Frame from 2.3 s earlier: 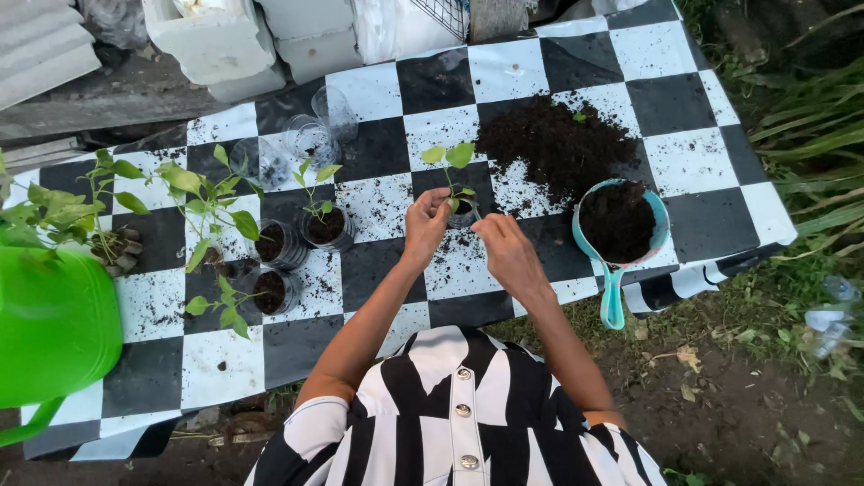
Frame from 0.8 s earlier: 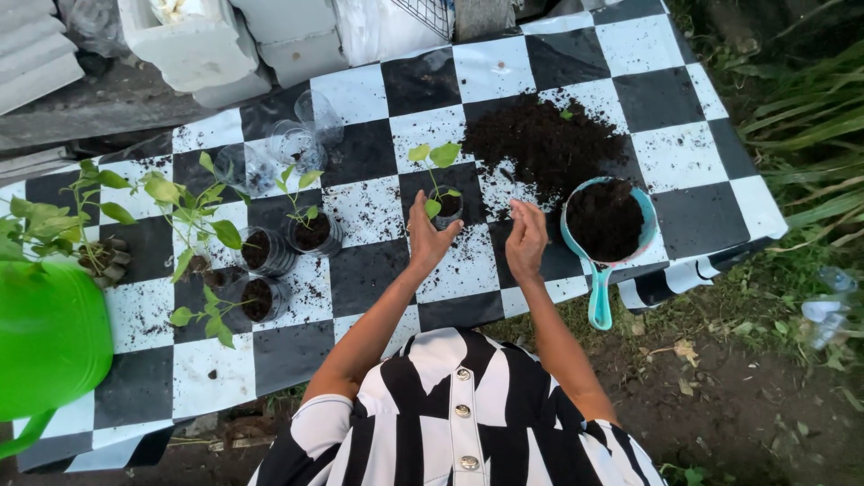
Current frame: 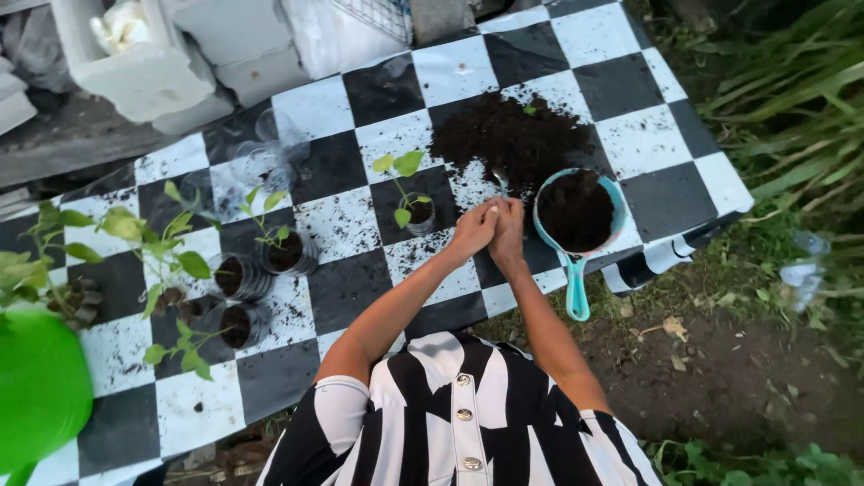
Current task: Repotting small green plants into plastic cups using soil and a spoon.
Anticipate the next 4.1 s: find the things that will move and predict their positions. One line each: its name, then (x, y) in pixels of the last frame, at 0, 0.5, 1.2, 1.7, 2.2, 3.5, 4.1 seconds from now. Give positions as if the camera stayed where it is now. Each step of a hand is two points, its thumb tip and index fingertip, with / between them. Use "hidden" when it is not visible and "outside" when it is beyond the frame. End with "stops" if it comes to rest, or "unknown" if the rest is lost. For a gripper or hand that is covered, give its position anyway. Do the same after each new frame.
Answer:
plastic cup with soil and seedling: (419, 213) (419, 213) (419, 213) (410, 214) (377, 231) (274, 300) (271, 291)
left hand: (494, 206)/(490, 198) (496, 200)/(495, 204) (427, 233)/(395, 212) (421, 228)/(390, 202) (383, 242)/(351, 224) (281, 307)/(237, 304) (282, 308)/(237, 312)
right hand: (491, 206)/(493, 201) (488, 209)/(495, 190) (446, 219)/(439, 181) (425, 224)/(411, 190) (396, 239)/(375, 208) (283, 299)/(249, 279) (286, 290)/(257, 276)

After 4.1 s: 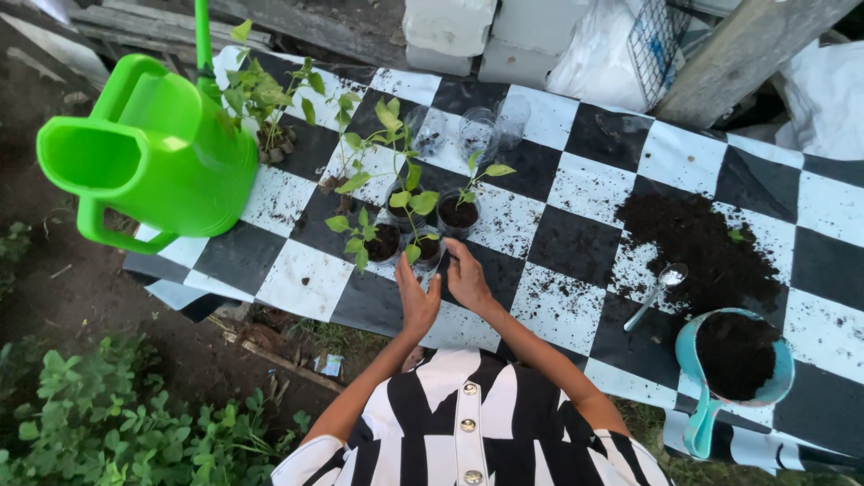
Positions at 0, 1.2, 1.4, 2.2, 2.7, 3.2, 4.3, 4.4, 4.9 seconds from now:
clear plastic cup: (475, 135) (475, 135) (475, 135) (475, 135) (475, 135) (474, 152) (566, 237) (572, 241) (574, 245)
left hand: (437, 272)/(403, 249) (520, 201)/(506, 194) (518, 195)/(503, 191) (474, 144)/(459, 152) (455, 133)/(444, 140) (451, 134)/(442, 143) (565, 202)/(555, 218) (577, 208)/(569, 218) (578, 218)/(566, 232)
right hand: (453, 261)/(444, 235) (525, 205)/(516, 194) (524, 197)/(516, 187) (525, 174)/(524, 163) (504, 164)/(503, 141) (495, 172)/(495, 146) (582, 266)/(594, 242) (586, 272)/(600, 248) (595, 274)/(605, 248)

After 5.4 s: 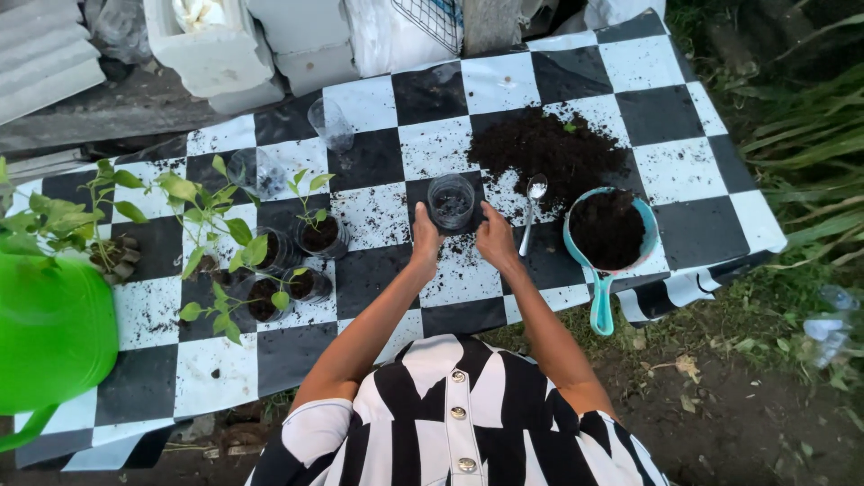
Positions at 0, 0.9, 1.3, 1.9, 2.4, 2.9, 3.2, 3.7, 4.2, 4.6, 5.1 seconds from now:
metal spoon: (531, 212) (544, 195) (547, 197) (543, 205) (544, 202) (544, 204) (547, 201) (549, 195) (556, 188) (568, 186) (646, 223)
left hand: (420, 189)/(430, 205) (529, 219)/(526, 219) (537, 220)/(535, 220) (533, 216)/(532, 218) (533, 221)/(535, 226) (537, 209)/(533, 217) (536, 208)/(534, 218) (539, 205)/(534, 217) (535, 208)/(538, 216) (552, 214)/(557, 215) (578, 228)/(581, 222)
right hand: (483, 223)/(480, 199) (535, 221)/(546, 224) (537, 221)/(546, 225) (535, 219)/(540, 231) (542, 214)/(532, 226) (546, 224)/(548, 204) (537, 225)/(544, 200) (537, 216)/(543, 193) (556, 196)/(554, 190) (584, 202)/(578, 187) (670, 241)/(661, 226)

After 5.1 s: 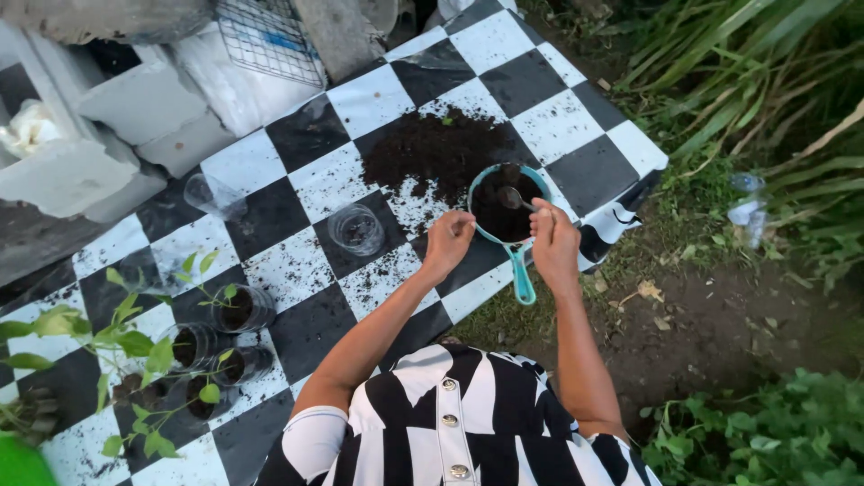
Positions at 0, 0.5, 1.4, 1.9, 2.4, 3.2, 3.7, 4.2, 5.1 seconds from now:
metal spoon: (520, 203) (530, 203) (495, 199) (495, 198) (508, 214) (499, 229) (511, 233) (511, 226) (489, 217)
left hand: (474, 225)/(476, 218) (476, 231)/(470, 225) (477, 234)/(473, 232) (479, 233)/(475, 231) (480, 233)/(475, 232) (480, 234)/(472, 231) (481, 237)/(468, 233) (477, 238)/(467, 232) (458, 245)/(450, 234)
right hand: (546, 211)/(535, 200) (546, 213)/(538, 202) (511, 212)/(497, 209) (511, 214)/(500, 206) (532, 227)/(515, 223) (522, 232)/(506, 234) (543, 239)/(525, 232) (547, 229)/(532, 223) (530, 222)/(514, 217)

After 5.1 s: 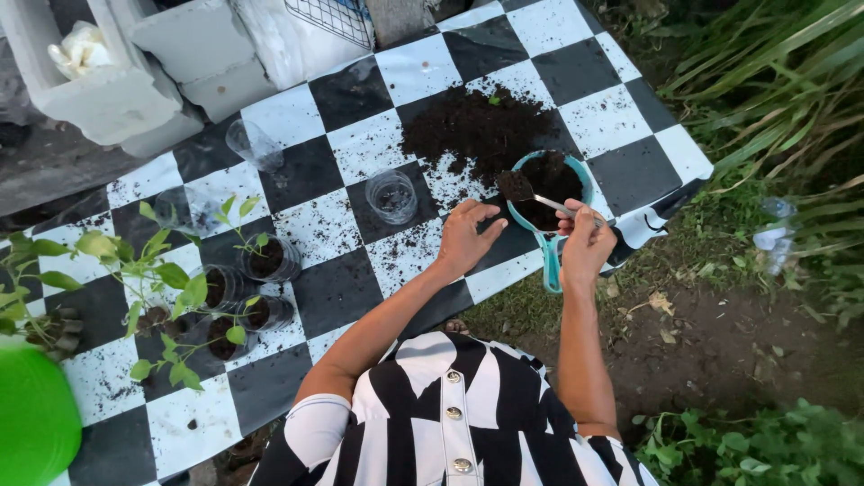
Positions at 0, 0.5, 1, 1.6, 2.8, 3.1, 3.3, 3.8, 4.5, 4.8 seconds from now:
metal spoon: (543, 200) (516, 195) (489, 191) (438, 188) (401, 193) (393, 205) (391, 205) (387, 201) (407, 195) (427, 190)
left hand: (505, 223)/(499, 212) (483, 224)/(477, 211) (464, 226)/(458, 215) (405, 215)/(400, 202) (371, 206)/(363, 192) (370, 206)/(362, 192) (370, 206)/(362, 193) (372, 206)/(364, 193) (369, 202)/(361, 188) (401, 198)/(395, 184)
right hand: (586, 210)/(568, 204) (560, 203)/(543, 197) (531, 197)/(514, 192) (477, 187)/(462, 185) (419, 190)/(409, 188) (402, 204)/(391, 200) (401, 203)/(391, 201) (396, 201)/(389, 205) (431, 195)/(418, 193) (463, 195)/(449, 191)

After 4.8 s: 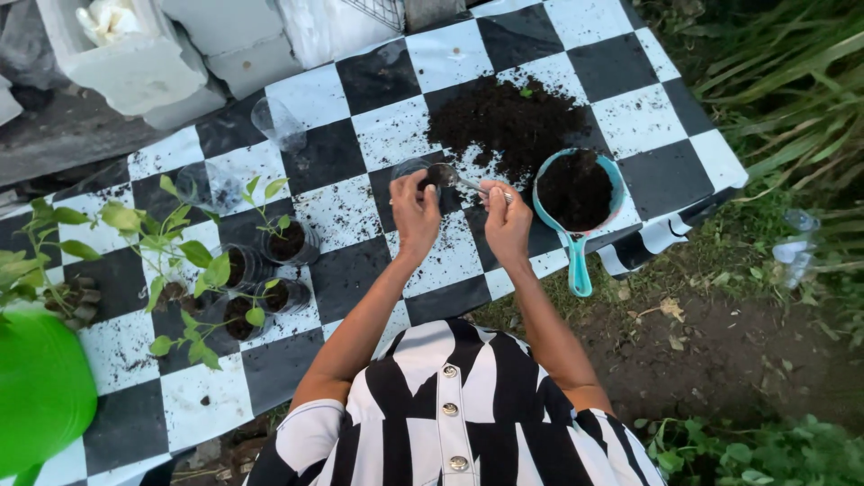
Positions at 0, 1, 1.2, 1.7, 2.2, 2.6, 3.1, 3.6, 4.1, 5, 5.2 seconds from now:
metal spoon: (462, 181) (621, 194) (588, 193) (590, 203) (595, 191) (601, 195) (598, 185) (584, 188) (587, 197) stops
left hand: (432, 187)/(428, 172) (552, 233)/(549, 216) (541, 231)/(539, 216) (540, 231)/(539, 221) (539, 228)/(538, 220) (537, 224)/(535, 217) (535, 226)/(533, 217) (538, 219)/(536, 203) (544, 215)/(539, 194) (545, 214)/(542, 201) (544, 215)/(544, 203)
right hand: (498, 190)/(484, 185) (636, 205)/(629, 196) (604, 208)/(594, 205) (610, 215)/(597, 212) (612, 210)/(599, 207) (615, 211)/(605, 206) (621, 197)/(607, 192) (612, 197)/(597, 190) (617, 203)/(602, 197) (633, 211)/(619, 203) (636, 211)/(620, 204)

